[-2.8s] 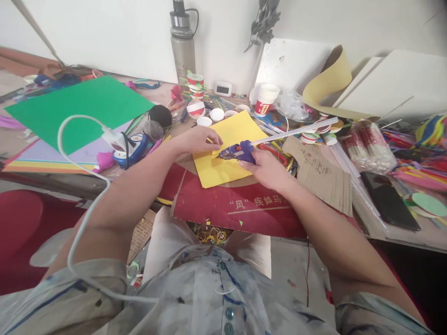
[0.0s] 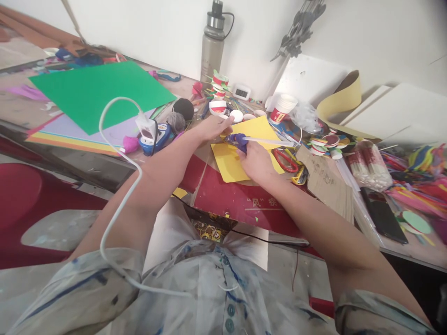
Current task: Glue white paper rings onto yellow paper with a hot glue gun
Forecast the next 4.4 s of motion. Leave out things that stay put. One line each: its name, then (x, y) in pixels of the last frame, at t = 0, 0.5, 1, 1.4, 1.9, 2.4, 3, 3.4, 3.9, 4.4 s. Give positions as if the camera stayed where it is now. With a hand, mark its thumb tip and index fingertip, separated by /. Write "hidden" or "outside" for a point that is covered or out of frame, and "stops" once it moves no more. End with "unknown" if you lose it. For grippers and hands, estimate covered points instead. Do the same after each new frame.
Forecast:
blue hot glue gun: (240, 141) (239, 141) (237, 138) (236, 137) (238, 137) (258, 143) (247, 143) (240, 139) stops
left hand: (236, 115)/(231, 135) (229, 113)/(228, 131) (230, 114)/(225, 132) (229, 113)/(225, 132) (229, 111)/(226, 132) (227, 141)/(228, 137) (228, 135)/(228, 137) (226, 124)/(226, 132) (227, 120)/(226, 131) (227, 119)/(225, 132)
right hand: (239, 150)/(239, 145) (239, 150)/(240, 145) (236, 147)/(237, 141) (236, 147)/(237, 143) (238, 147)/(241, 143) (255, 153)/(258, 145) (245, 152)/(248, 146) (239, 148)/(241, 143) (236, 146)/(239, 140) (239, 146)/(242, 139)

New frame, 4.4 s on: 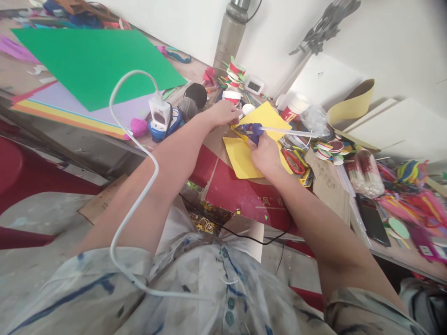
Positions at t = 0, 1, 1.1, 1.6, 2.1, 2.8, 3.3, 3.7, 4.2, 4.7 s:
blue hot glue gun: (252, 131) (253, 131) (251, 128) (271, 143) (281, 149) (291, 155) (358, 174) (342, 190) stops
smaller yellow paper sheet: (265, 119) (266, 118) (266, 117) (262, 122) (263, 123) (265, 125) (267, 124) (268, 127) stops
left hand: (241, 112)/(236, 125) (246, 109)/(237, 125) (246, 108)/(236, 125) (247, 117)/(236, 125) (248, 118)/(236, 128) (245, 122)/(237, 126) (245, 143)/(249, 136) (249, 142)/(254, 132) (244, 145)/(247, 133) (248, 136)/(245, 127)
right hand: (250, 141)/(253, 134) (250, 141)/(254, 134) (248, 139)/(251, 132) (267, 153)/(270, 145) (274, 158)/(276, 151) (283, 163)/(283, 156) (341, 180)/(346, 171) (353, 186)/(347, 188) (239, 149)/(249, 136) (245, 154)/(254, 143)

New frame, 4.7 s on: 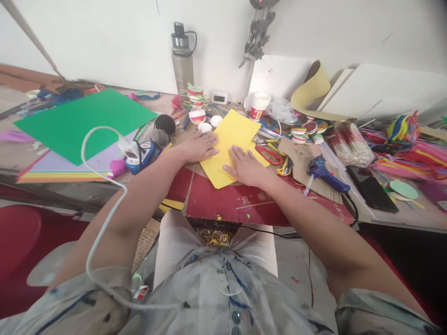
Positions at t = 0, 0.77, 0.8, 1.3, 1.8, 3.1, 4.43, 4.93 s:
left hand: (219, 146)/(218, 138) (207, 145)/(211, 146) (206, 144)/(210, 145) (173, 92)/(217, 103) (215, 138)/(221, 134) (239, 159)/(240, 150) (223, 160)/(223, 161) (223, 158)/(223, 160)
right hand: (220, 163)/(230, 149) (209, 158)/(215, 145) (209, 158)/(214, 145) (210, 158)/(213, 144) (226, 145)/(228, 134) (252, 128)/(246, 129) (239, 156)/(236, 152) (231, 158)/(230, 156)

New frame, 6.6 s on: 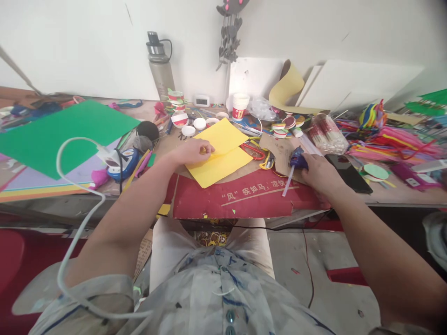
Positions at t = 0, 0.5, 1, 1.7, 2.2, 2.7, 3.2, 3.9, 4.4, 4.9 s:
blue hot glue gun: (299, 160) (309, 153) (257, 155) (247, 158) (247, 150) (251, 146) (256, 141) (251, 143) stops
right hand: (304, 169)/(298, 158) (312, 163)/(315, 156) (263, 162)/(254, 153) (252, 164)/(245, 158) (248, 157)/(246, 153) (251, 154)/(251, 150) (252, 146)/(255, 142) (249, 151)/(250, 150) (245, 150)/(248, 148) (244, 149)/(247, 148)

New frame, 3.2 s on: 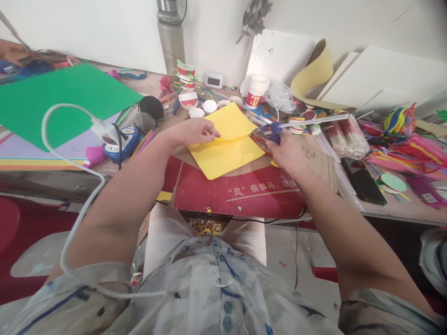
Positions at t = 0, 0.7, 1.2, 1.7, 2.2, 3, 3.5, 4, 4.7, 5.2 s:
blue hot glue gun: (270, 133) (265, 134) (261, 133) (261, 134) (255, 136) (240, 147) (239, 149) (238, 152) (240, 150) (236, 152)
left hand: (213, 141)/(214, 140) (214, 137)/(212, 138) (213, 138)/(211, 138) (213, 138)/(212, 139) (213, 140)/(213, 142) (214, 144)/(212, 147) stops
right hand: (265, 138)/(268, 135) (261, 144)/(262, 142) (257, 142)/(259, 141) (255, 141)/(259, 141) (253, 145)/(254, 145) (242, 158)/(240, 150) (239, 159)/(240, 153) (239, 160)/(239, 156) (241, 160)/(240, 156) (237, 160)/(236, 157)

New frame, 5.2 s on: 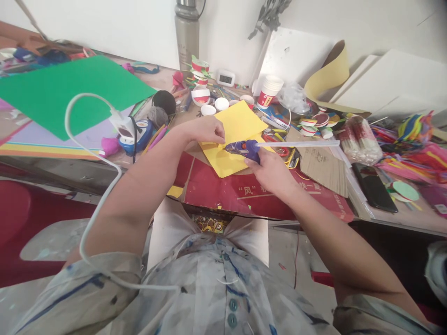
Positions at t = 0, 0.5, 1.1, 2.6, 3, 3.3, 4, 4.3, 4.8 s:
blue hot glue gun: (247, 150) (244, 149) (267, 144) (317, 144) (329, 159) (331, 160) (336, 163) stops
larger yellow paper sheet: (230, 163) (230, 163) (230, 163) (230, 163) (230, 163) (230, 163) (242, 156) (238, 160) (237, 160)
left hand: (222, 143)/(220, 145) (221, 143)/(220, 146) (221, 141)/(220, 143) (222, 141)/(220, 144) (229, 148)/(230, 139) (227, 152)/(231, 137) (227, 154)/(232, 137) (228, 142)/(230, 134) (227, 142)/(232, 131)
right hand: (247, 158)/(247, 155) (245, 158)/(245, 155) (261, 154)/(259, 146) (303, 149)/(306, 145) (329, 166)/(333, 162) (311, 150)/(302, 138) (248, 139)/(253, 130) (228, 159)/(223, 144) (243, 142)/(246, 128)

